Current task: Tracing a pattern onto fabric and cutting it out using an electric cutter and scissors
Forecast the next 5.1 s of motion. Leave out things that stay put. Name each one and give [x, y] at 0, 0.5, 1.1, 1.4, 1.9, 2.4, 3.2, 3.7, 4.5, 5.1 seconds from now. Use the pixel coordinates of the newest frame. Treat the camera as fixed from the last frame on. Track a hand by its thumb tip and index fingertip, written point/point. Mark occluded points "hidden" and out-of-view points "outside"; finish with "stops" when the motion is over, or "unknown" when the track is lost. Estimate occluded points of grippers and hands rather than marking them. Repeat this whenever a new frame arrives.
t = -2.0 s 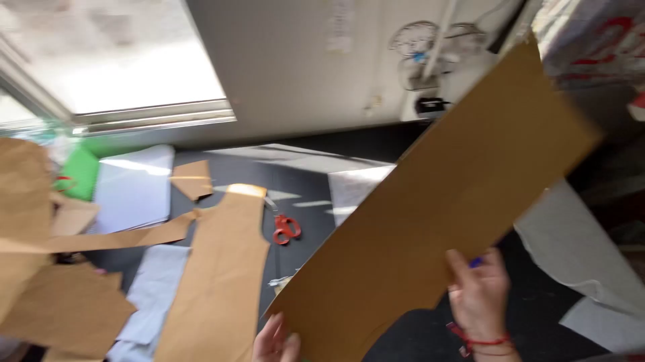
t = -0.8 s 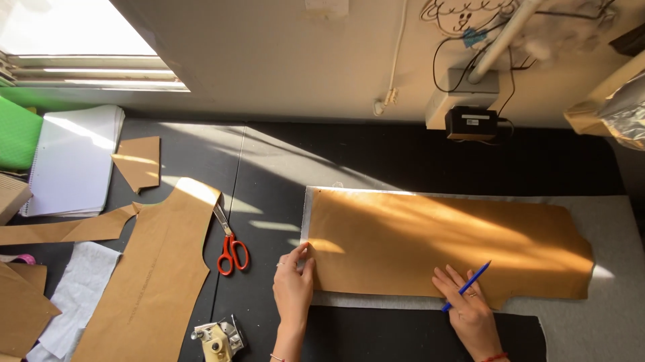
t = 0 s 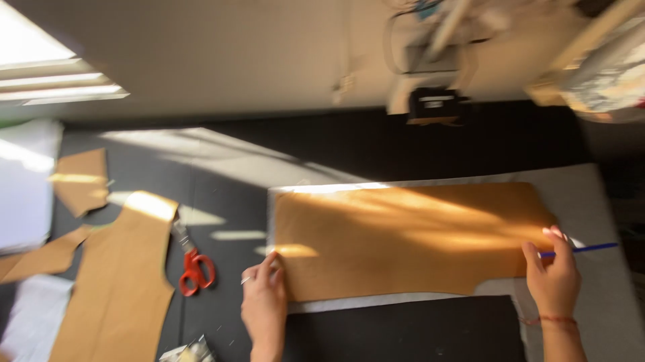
brown paper pattern piece: [413, 241] [425, 238] [419, 240] [405, 242] [408, 237] [408, 236] [417, 239] [403, 239] [422, 231] [425, 230]
blue pen: [579, 249] [570, 245] [565, 247] [589, 241] [595, 242] [591, 242] [562, 247] [588, 234] [575, 202] [582, 202]
left hand: [281, 275]/[275, 257] [279, 274]/[263, 275] [275, 275]/[269, 276] [294, 276]/[304, 252] [355, 274]/[329, 241] [357, 274]/[331, 241] [351, 273]/[326, 243] [479, 246]/[491, 229] [546, 243]/[537, 190] [553, 233]/[532, 186]
right hand: [530, 246]/[546, 234] [548, 231]/[559, 222] [539, 233]/[554, 223] [536, 236]/[554, 224] [542, 235]/[560, 222] [545, 234]/[560, 222] [541, 236]/[549, 226] [543, 231]/[553, 222] [565, 199]/[563, 192] [576, 203]/[570, 189]

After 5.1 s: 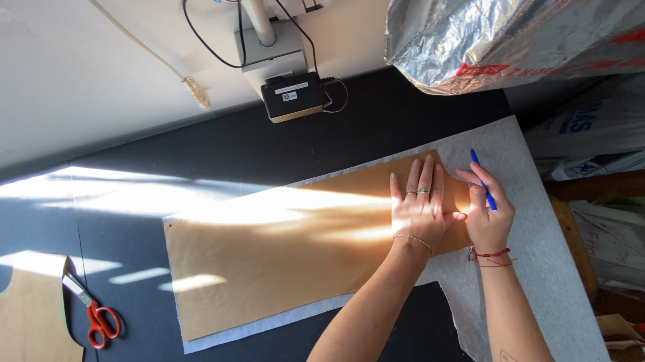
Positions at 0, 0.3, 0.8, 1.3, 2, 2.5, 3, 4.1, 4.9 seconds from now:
brown paper pattern piece: [317, 243] [323, 242] [333, 239] [314, 248] stops
blue pen: [483, 180] [475, 182] [472, 182] [469, 183] [471, 174] [510, 210] [512, 280] [501, 234] [192, 352]
left hand: [467, 215]/[436, 166] [452, 221]/[433, 174] [340, 257]/[304, 215] [387, 235]/[370, 199] [454, 238]/[439, 188] [461, 233]/[459, 189] [466, 237]/[466, 186] [387, 270]/[435, 231] [177, 336]/[190, 333]
right hand: [476, 183]/[471, 166] [466, 182]/[461, 172] [457, 186]/[464, 170] [459, 186]/[459, 167] [451, 166]/[451, 161] [494, 199]/[492, 192] [498, 262]/[489, 263] [477, 244]/[474, 241] [181, 360]/[176, 358]

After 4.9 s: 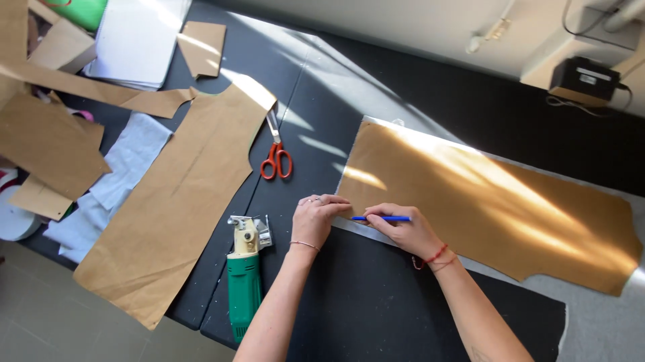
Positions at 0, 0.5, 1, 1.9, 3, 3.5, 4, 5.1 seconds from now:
brown paper pattern piece: [489, 211] [489, 211] [489, 211] outside outside outside hidden hidden
blue pen: [383, 218] [467, 244] [598, 293] outside outside hidden hidden [205, 225]
green electric rotary cutter: [244, 277] [244, 277] [244, 277] [244, 277] [244, 277] [244, 277] [244, 277] [369, 357]
left hand: [339, 206]/[348, 210] [330, 206]/[349, 210] [338, 212]/[356, 212] [351, 270]/[355, 254] unknown
right hand: [371, 219]/[366, 215] [446, 240]/[442, 242] [577, 280]/[567, 286] outside outside outside outside outside/[367, 344]

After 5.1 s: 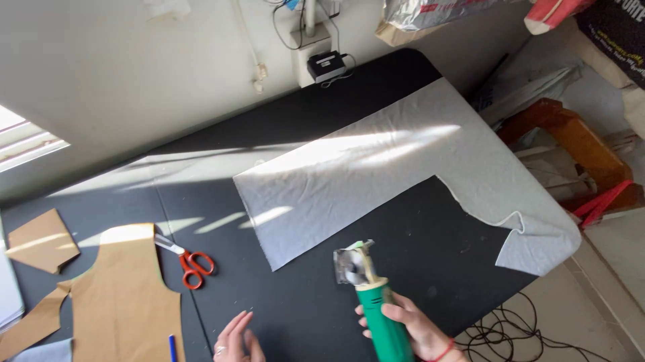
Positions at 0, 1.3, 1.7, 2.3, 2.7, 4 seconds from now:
green electric rotary cutter: [378, 310] [456, 158] [485, 152] [484, 129] [470, 105] [449, 88]
left hand: [244, 329]/[253, 314] [419, 157]/[426, 148] [420, 156]/[427, 147] [456, 152]/[457, 147] stops
right hand: [375, 309]/[363, 299] [452, 147]/[452, 160] [473, 151]/[473, 157] [470, 132]/[472, 140] [454, 109]/[462, 118] [435, 95]/[441, 101]

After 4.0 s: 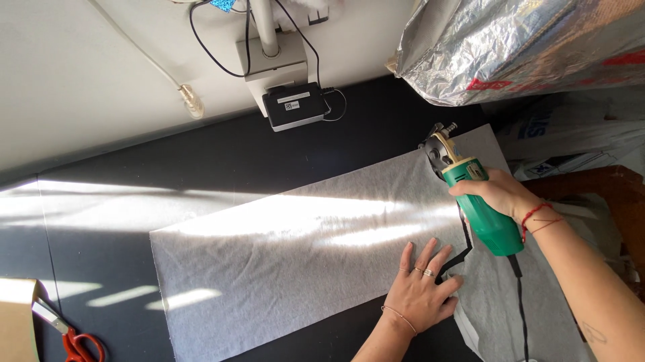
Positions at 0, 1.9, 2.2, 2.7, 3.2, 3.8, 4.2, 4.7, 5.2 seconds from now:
light gray fabric: [307, 256] [310, 249] [332, 301] [331, 311] [325, 307] stops
green electric rotary cutter: [476, 194] outside outside outside outside outside outside outside outside
left hand: [453, 294]/[454, 282] [459, 329]/[441, 290] outside outside outside outside outside outside outside
right hand: [452, 191]/[460, 199] outside outside outside outside outside outside outside outside

